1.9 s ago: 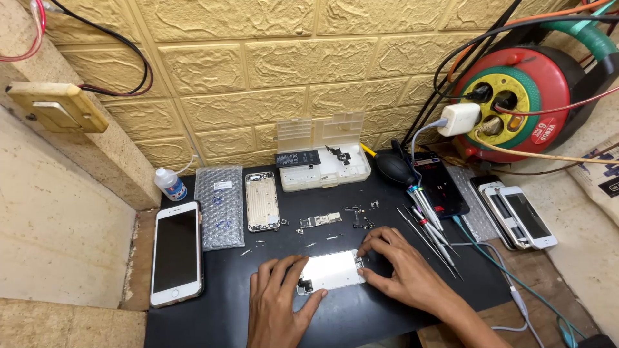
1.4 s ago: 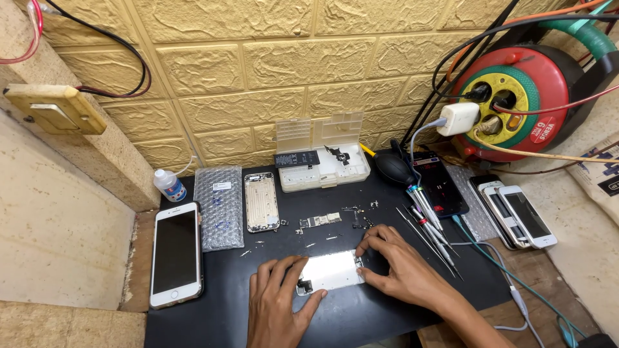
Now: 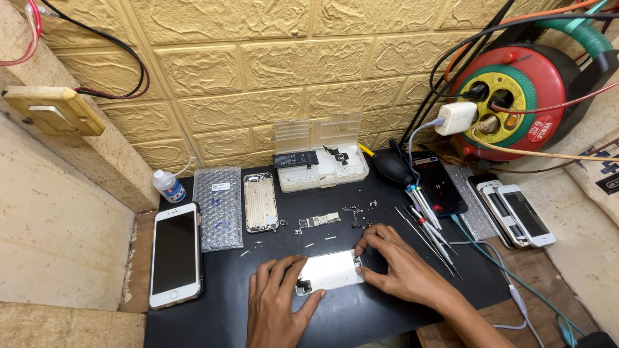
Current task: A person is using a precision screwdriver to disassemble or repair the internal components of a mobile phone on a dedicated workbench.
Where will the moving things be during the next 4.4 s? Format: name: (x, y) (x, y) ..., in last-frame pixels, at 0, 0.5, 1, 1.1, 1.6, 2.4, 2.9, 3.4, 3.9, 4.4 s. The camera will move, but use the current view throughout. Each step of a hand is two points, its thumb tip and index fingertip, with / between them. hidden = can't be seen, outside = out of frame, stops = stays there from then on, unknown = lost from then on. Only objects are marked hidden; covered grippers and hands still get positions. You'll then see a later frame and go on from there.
white phone screen assembly with metal backplate: (330, 272) (330, 272) (332, 273) (332, 273) (330, 270) (313, 258) (312, 259) (312, 259) (314, 258) (309, 257)
small metal home button bracket: (358, 262) (358, 262) (358, 262) (358, 262) (361, 263) (347, 255) (347, 256) (347, 257) (349, 257) (343, 257)
left hand: (323, 290)/(307, 259) (323, 290)/(307, 259) (324, 290)/(308, 260) (324, 290)/(307, 260) (335, 317)/(342, 319) (316, 270)/(329, 275) (316, 270)/(330, 277) (317, 270)/(332, 273) (317, 269)/(329, 259) (310, 270)/(312, 253)
right hand: (360, 270)/(358, 259) (359, 270)/(356, 256) (351, 289)/(347, 253) (350, 290)/(347, 254) (350, 290)/(349, 253) (355, 273)/(349, 266) (351, 267)/(347, 264) (351, 267)/(343, 260) (351, 268)/(342, 262) (345, 271)/(346, 262)

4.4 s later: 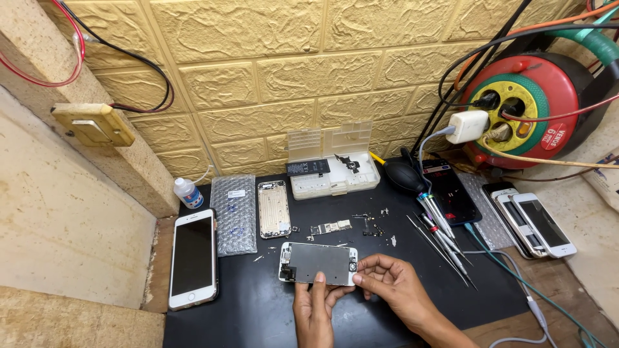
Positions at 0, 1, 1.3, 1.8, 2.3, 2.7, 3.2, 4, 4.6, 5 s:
white phone screen assembly with metal backplate: (318, 264) (316, 265) (316, 265) (314, 267) (314, 268) (315, 268) (315, 267) (315, 268) (328, 269) (335, 270)
small metal home button bracket: (352, 265) (350, 266) (350, 266) (395, 241) (397, 240) (399, 240) (406, 245) (401, 244) hidden hidden
left hand: (319, 276)/(322, 259) (318, 276)/(317, 257) (319, 277)/(318, 258) (318, 281)/(308, 258) (317, 282)/(311, 260) (317, 282)/(309, 259) (318, 282)/(312, 259) (320, 283)/(314, 261) (337, 285)/(334, 268) (337, 290)/(320, 261)
right hand: (354, 278)/(355, 270) (351, 272)/(352, 263) (353, 269)/(353, 263) (400, 241)/(401, 234) (400, 244)/(402, 240) (403, 246)/(405, 241) (410, 252)/(406, 241) (404, 253)/(402, 246) (359, 289)/(355, 240) (364, 292)/(361, 247)

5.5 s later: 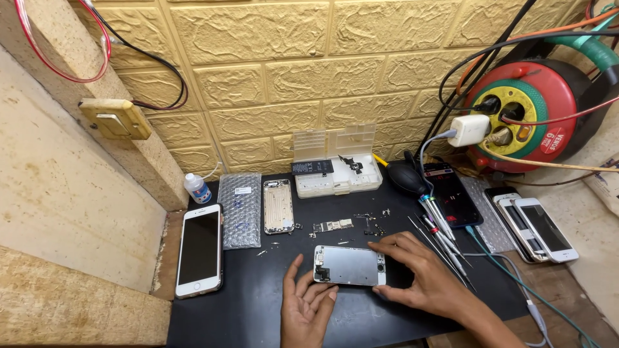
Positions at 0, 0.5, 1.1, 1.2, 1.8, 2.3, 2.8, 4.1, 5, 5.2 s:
white phone screen assembly with metal backplate: (349, 266) (357, 284) (354, 289) stops
red-capped precision screwdriver: (445, 245) (445, 245) (445, 245) (445, 245) (445, 245) (444, 243) (454, 216) (366, 232) stops
left hand: (333, 292)/(300, 256) (337, 276)/(321, 255) (337, 283)/(333, 266) (340, 286)/(333, 265) (342, 298)/(328, 267) (339, 300)/(333, 280) stops
right hand: (374, 288)/(369, 245) (357, 329)/(380, 269) (356, 331)/(365, 301) (356, 331)/(365, 301) (353, 325)/(361, 304) (442, 242)/(450, 248) (455, 219)/(459, 218) (363, 247)/(376, 214) (364, 246)/(371, 217) (361, 247)/(371, 221)

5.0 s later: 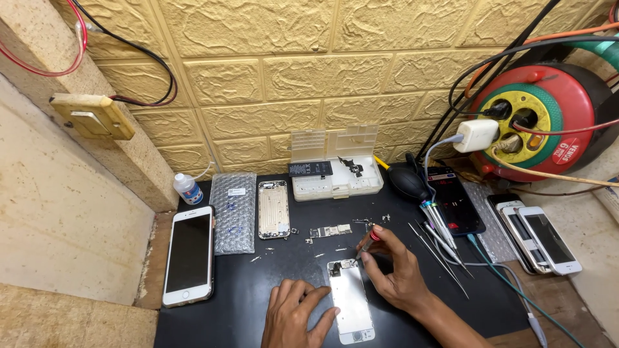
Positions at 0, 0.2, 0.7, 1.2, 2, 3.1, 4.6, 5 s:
red-capped precision screwdriver: (368, 245) (367, 247) (367, 248) (366, 246) (385, 237) (382, 240) (366, 247) (368, 246)
left hand: (338, 309)/(329, 288) (336, 309)/(329, 289) (336, 309)/(329, 289) (337, 309)/(329, 288) (341, 290)/(338, 273) (303, 269)/(306, 260) (336, 300)/(331, 285) (336, 301)/(331, 286)
right hand: (365, 256)/(375, 228) (362, 257)/(375, 232) (368, 258)/(377, 231) (356, 262)/(374, 229) (370, 251)/(403, 212) (369, 255)/(399, 217) (363, 259)/(375, 229) (363, 261)/(377, 230)

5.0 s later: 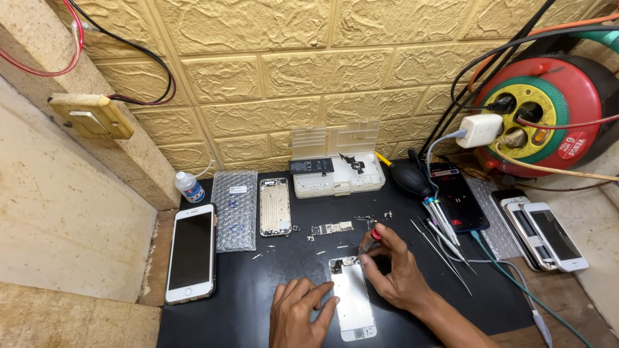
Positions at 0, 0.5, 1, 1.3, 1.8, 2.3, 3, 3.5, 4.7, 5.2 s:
red-capped precision screwdriver: (368, 244) (370, 244) (369, 246) (368, 247) (369, 243) (371, 243) (387, 238) (376, 238) (356, 264) (365, 265)
left hand: (337, 298)/(332, 283) (337, 299)/(332, 284) (337, 299)/(332, 284) (337, 299)/(332, 284) (337, 300)/(333, 284) (339, 299)/(333, 285) (353, 277)/(351, 263) (346, 277)/(343, 265) (324, 272)/(328, 262) (349, 277)/(348, 271)
right hand: (364, 259)/(377, 227) (364, 257)/(379, 226) (365, 260)/(379, 229) (358, 261)/(378, 230) (360, 258)/(377, 225) (360, 259)/(379, 225) (370, 256)/(403, 216) (362, 257)/(387, 218) (357, 272)/(353, 264) (349, 274)/(353, 278)

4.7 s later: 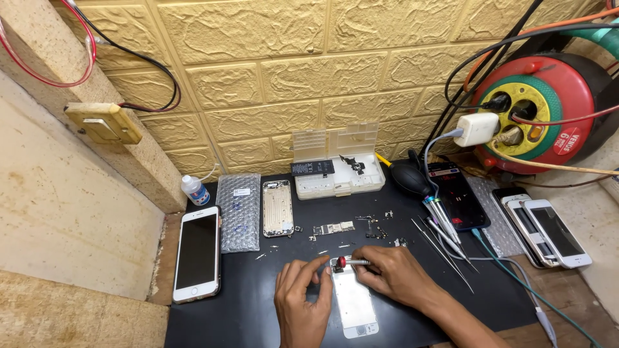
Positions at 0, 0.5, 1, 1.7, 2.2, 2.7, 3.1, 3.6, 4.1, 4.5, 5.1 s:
red-capped precision screwdriver: (357, 262) (366, 262) (370, 260) (383, 245) (380, 247) (385, 228) (376, 234) (374, 237) (365, 239) stops
left hand: (326, 270)/(329, 259) (349, 274)/(348, 267) (340, 269)/(340, 270) (301, 266)/(304, 265) (296, 266)/(301, 259) (330, 287)/(328, 279) (343, 296)/(334, 284) stops
right hand: (358, 270)/(354, 263) (350, 272)/(354, 276) (356, 267)/(344, 269) (369, 243)/(358, 239) (368, 245)/(357, 239) (382, 231)/(383, 225) (364, 244)/(382, 218) (364, 245)/(379, 223) (359, 254)/(368, 224) (358, 252)/(370, 221) (358, 251)/(367, 218)

